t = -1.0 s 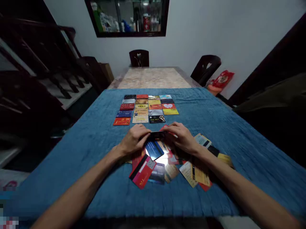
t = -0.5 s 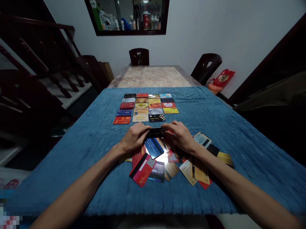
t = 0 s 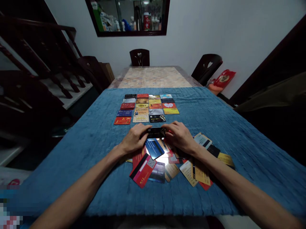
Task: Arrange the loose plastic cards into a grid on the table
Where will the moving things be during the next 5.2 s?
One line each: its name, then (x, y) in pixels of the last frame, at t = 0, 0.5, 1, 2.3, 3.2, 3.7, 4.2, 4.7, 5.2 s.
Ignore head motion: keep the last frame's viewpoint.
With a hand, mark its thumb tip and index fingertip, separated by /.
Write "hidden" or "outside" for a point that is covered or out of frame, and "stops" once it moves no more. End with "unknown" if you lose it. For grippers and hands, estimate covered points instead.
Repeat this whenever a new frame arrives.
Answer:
black card with gold lettering: (156, 132) (156, 132) (156, 132) (158, 121) (157, 118) stops
left hand: (147, 133)/(153, 128) (147, 134)/(153, 129) (147, 133)/(152, 128) (149, 127)/(154, 116) (151, 123)/(152, 119) (152, 123)/(153, 119) (152, 122)/(153, 120) (150, 123)/(154, 121) (147, 136)/(152, 136)
right hand: (166, 132)/(161, 128) (164, 135)/(159, 128) (165, 135)/(160, 128) (164, 126)/(159, 115) (163, 123)/(160, 116) (163, 123)/(160, 117) (163, 122)/(161, 119) (163, 121)/(161, 117) (160, 131)/(156, 130)

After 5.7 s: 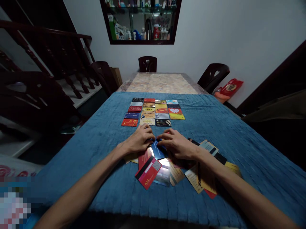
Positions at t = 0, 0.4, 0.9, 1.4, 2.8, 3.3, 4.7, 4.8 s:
blue card: (158, 149) (158, 147) (158, 144) (159, 143) (156, 134) (156, 133) (151, 126) (149, 125)
left hand: (154, 141)/(156, 142) (155, 141)/(153, 143) (162, 152)/(155, 143) (158, 148)/(154, 142) (148, 132)/(154, 129) (146, 133)/(152, 129) (143, 131)/(147, 119) (140, 129)/(145, 117)
right hand: (168, 149)/(155, 147) (167, 148)/(153, 142) (161, 146)/(155, 138) (162, 146)/(156, 139) (164, 134)/(158, 129) (165, 135)/(158, 129) (158, 132)/(156, 122) (155, 130)/(153, 119)

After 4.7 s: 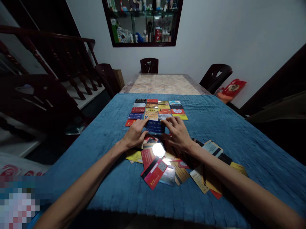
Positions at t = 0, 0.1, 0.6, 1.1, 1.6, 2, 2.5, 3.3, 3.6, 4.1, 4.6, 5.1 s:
blue card: (155, 127) (153, 125) (138, 115) (134, 115) stops
bright red card with gold lettering: (154, 172) (154, 172) (154, 172) (154, 172) (154, 172) (154, 172) (154, 172) (154, 172) (154, 172) (153, 157) (157, 151) (156, 150)
dark red card with text: (148, 156) (148, 156) (148, 156) (148, 156) (148, 156) (148, 156) (148, 156) (148, 156) (148, 156) (151, 144) (159, 138) (155, 146)
left hand: (146, 131)/(151, 119) (144, 129)/(148, 117) (132, 120)/(136, 110) (128, 119)/(132, 112) (130, 119)/(133, 115) (130, 119)/(133, 116) (130, 118)/(133, 116) (142, 124)/(144, 124) (146, 130)/(147, 131) (151, 136)/(151, 138) (159, 160)/(157, 147) (156, 156)/(155, 148)
right hand: (162, 133)/(160, 122) (159, 130)/(157, 120) (146, 121)/(145, 111) (140, 119)/(140, 113) (141, 120)/(141, 116) (140, 119)/(142, 116) (141, 119)/(141, 116) (151, 135)/(150, 138) (155, 162)/(152, 160) (157, 152)/(155, 147) (161, 145)/(161, 141) (163, 150)/(160, 144)

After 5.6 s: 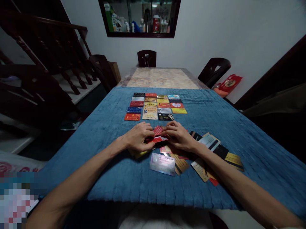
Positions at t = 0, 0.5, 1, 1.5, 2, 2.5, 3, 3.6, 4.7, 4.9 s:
bright red card with gold lettering: (159, 139) (159, 130) (157, 130) (159, 130) (160, 130) (160, 130) (158, 126) (160, 131) (155, 127) (154, 127)
left hand: (155, 143)/(152, 143) (151, 131)/(153, 134) (146, 131)/(155, 128) (147, 131)/(152, 130) (148, 130)/(151, 131) (151, 131)/(153, 133) (150, 129)/(153, 127) (151, 129)/(153, 129) (146, 125)/(149, 125) (144, 126)/(148, 120)
right hand: (165, 138)/(160, 137) (165, 132)/(161, 131) (166, 131)/(160, 126) (166, 132)/(162, 125) (165, 133)/(164, 131) (165, 130)/(162, 131) (168, 127)/(165, 128) (167, 127)/(164, 127) (164, 129)/(161, 122) (163, 130)/(160, 122)

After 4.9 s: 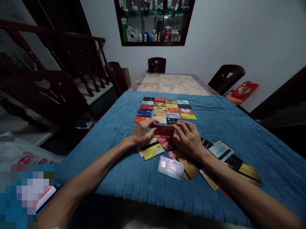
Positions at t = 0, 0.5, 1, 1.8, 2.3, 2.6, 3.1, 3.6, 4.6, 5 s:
bright red card with gold lettering: (164, 130) (157, 126) (145, 117) (143, 119) stops
left hand: (154, 128)/(159, 123) (150, 129)/(154, 119) (139, 121)/(142, 111) (137, 122)/(139, 120) (137, 122)/(138, 123) (136, 122)/(138, 122) (136, 122)/(139, 122) (137, 121)/(139, 121) (170, 144)/(165, 140) (168, 148)/(164, 142)
right hand: (173, 134)/(170, 126) (165, 130)/(163, 121) (152, 123)/(152, 114) (147, 124)/(149, 119) (147, 124)/(148, 122) (147, 124)/(148, 122) (148, 124)/(148, 122) (159, 124)/(156, 121) (172, 143)/(166, 135) (171, 143)/(167, 136)

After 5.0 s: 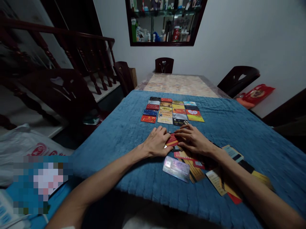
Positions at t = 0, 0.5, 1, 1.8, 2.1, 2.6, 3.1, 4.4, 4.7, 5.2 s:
dark red card with text: (172, 140) (172, 139) (173, 135) (172, 132) (172, 131) (172, 129) (171, 129) (169, 124) (164, 117) (154, 106)
left hand: (173, 148)/(169, 141) (171, 146)/(168, 142) (169, 139)/(168, 141) (165, 130)/(167, 131) (163, 130)/(167, 130) (162, 128)/(166, 128) (161, 127)/(165, 127) (159, 128)/(165, 117) (154, 120)/(161, 110) (147, 110)/(152, 102)
right hand: (177, 143)/(172, 136) (178, 144)/(172, 137) (179, 137)/(175, 135) (180, 132)/(175, 128) (179, 132)/(175, 126) (179, 132)/(176, 124) (179, 131)/(175, 125) (177, 129)/(173, 119) (171, 122)/(168, 112) (162, 111)/(160, 103)

